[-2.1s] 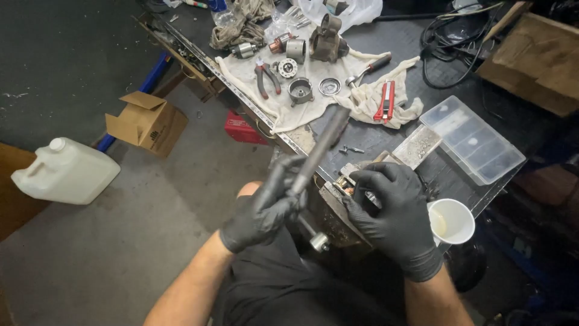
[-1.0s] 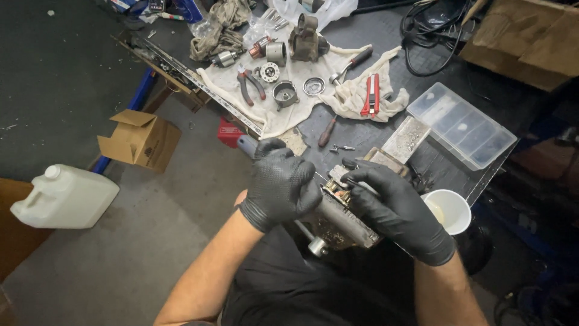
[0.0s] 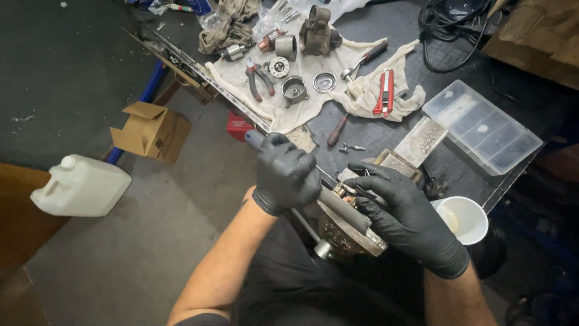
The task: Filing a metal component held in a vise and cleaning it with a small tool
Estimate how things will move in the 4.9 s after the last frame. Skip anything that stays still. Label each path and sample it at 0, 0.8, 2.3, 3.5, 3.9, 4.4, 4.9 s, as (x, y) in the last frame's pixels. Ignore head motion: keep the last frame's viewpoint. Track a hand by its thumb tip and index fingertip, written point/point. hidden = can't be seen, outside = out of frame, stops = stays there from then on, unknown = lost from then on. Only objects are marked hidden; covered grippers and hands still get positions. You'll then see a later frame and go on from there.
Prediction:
flat metal file with blue-grey handle: (308, 181) (322, 186) (314, 183) (327, 195) (299, 176) (299, 172) (297, 176)
left hand: (315, 166)/(303, 173) (333, 170)/(318, 174) (322, 175)/(309, 176) (344, 180)/(329, 178) (311, 160)/(295, 166) (315, 158)/(295, 166) (305, 164)/(294, 169)
right hand: (355, 198)/(343, 183) (350, 194)/(342, 183) (355, 199)/(343, 186) (344, 195)/(334, 187) (353, 201)/(347, 191) (348, 197)/(340, 186) (361, 208)/(336, 176)

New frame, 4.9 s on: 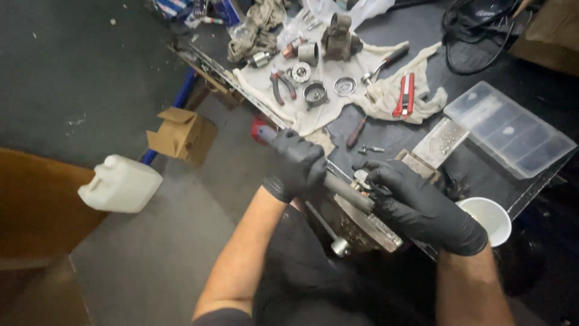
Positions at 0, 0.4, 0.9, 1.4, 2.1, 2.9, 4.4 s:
flat metal file with blue-grey handle: (316, 171) (334, 192) (301, 170) (328, 179) (324, 174) (334, 184) (340, 193)
left hand: (323, 160)/(313, 165) (338, 179)/(327, 189) (315, 153)/(303, 170) (330, 163)/(322, 176) (330, 159)/(321, 169) (332, 172)/(339, 163) (348, 179)/(336, 179)
right hand: (375, 200)/(353, 171) (370, 195)/(351, 187) (378, 191)/(355, 182) (380, 203)/(360, 170) (372, 198)/(363, 186) (365, 200)/(347, 172) (373, 199)/(346, 168)

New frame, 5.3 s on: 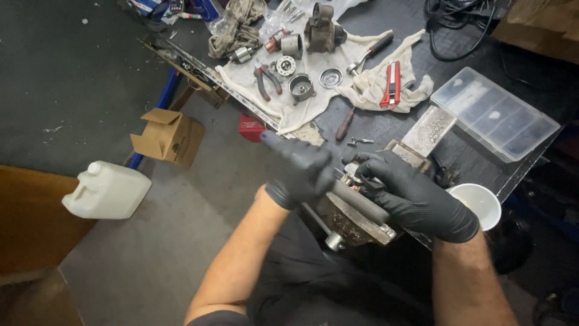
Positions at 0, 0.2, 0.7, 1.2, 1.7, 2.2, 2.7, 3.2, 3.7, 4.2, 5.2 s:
flat metal file with blue-grey handle: (324, 177) (329, 181) (331, 183) (332, 185) (325, 180) (325, 179) (324, 179) (270, 199) (290, 197) (289, 191) (316, 171)
left hand: (327, 162)/(322, 168) (332, 166)/(332, 162) (337, 178)/(323, 176) (319, 166)/(306, 163) (334, 173)/(321, 170) (333, 168)/(316, 168) (334, 169)/(318, 171) (279, 182)/(286, 185) (301, 183)/(305, 193) (301, 176)/(293, 189) (333, 173)/(319, 165)
right hand: (357, 190)/(346, 183) (355, 191)/(347, 186) (347, 193)/(344, 185) (348, 189)/(347, 186) (353, 193)/(348, 185) (349, 187)/(346, 183) (353, 189)/(347, 185) (359, 189)/(351, 178) (336, 191)/(345, 181) (341, 186)/(345, 180) (349, 182)/(349, 183)

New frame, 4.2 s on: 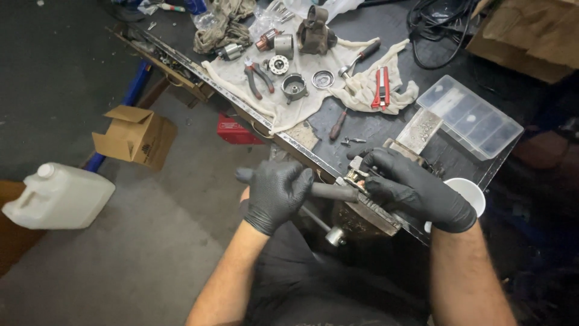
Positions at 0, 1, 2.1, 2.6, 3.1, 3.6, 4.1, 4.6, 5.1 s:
flat metal file with blue-grey handle: (298, 186) (326, 166) (306, 173) (340, 175) (341, 174) (339, 176) (338, 174) (332, 171) (329, 170)
left hand: (311, 170)/(300, 184) (343, 167)/(328, 160) (332, 164)/(315, 169) (358, 162)/(340, 167) (354, 164)/(342, 165) (358, 164)/(338, 167) (357, 164)/(339, 161) (352, 166)/(334, 161) (340, 156)/(319, 156)

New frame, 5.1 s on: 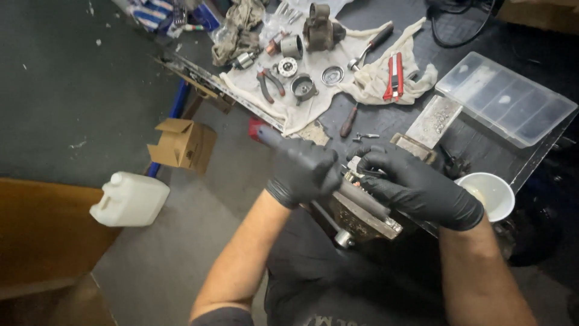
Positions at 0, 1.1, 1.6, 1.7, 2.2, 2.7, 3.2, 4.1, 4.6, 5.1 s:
flat metal file with blue-grey handle: (323, 175) (305, 226) (299, 204) (298, 201) (285, 195) (284, 175) (299, 164) (288, 202) (318, 219) (326, 229)
left hand: (332, 160)/(313, 161) (309, 198)/(319, 212) (312, 189)/(312, 199) (309, 187)/(309, 197) (293, 185)/(294, 191) (300, 161)/(287, 178) (327, 161)/(312, 169) (305, 183)/(299, 196) (333, 194)/(322, 210) (342, 191)/(338, 199)

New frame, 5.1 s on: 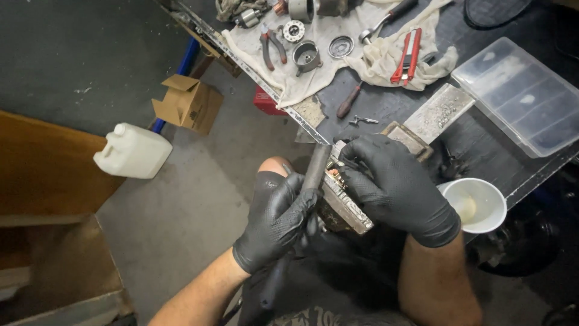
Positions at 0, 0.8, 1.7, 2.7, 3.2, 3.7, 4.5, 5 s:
flat metal file with blue-grey handle: (298, 217) (309, 192) (315, 206) (312, 213) (313, 210) (315, 216) (312, 220) (320, 203)
left hand: (321, 180)/(317, 187) (339, 176)/(331, 151) (345, 183)/(332, 165) (282, 190)/(322, 134) (298, 191)/(323, 137) (330, 177)/(324, 135) (325, 176)/(326, 137) (333, 163)/(335, 120)
right hand: (336, 170)/(340, 163) (343, 270)/(341, 244) (260, 220)/(303, 216) (346, 167)/(346, 147) (349, 170)/(351, 155) (345, 173)/(352, 160) (345, 174)/(348, 148) (346, 176)/(349, 148)

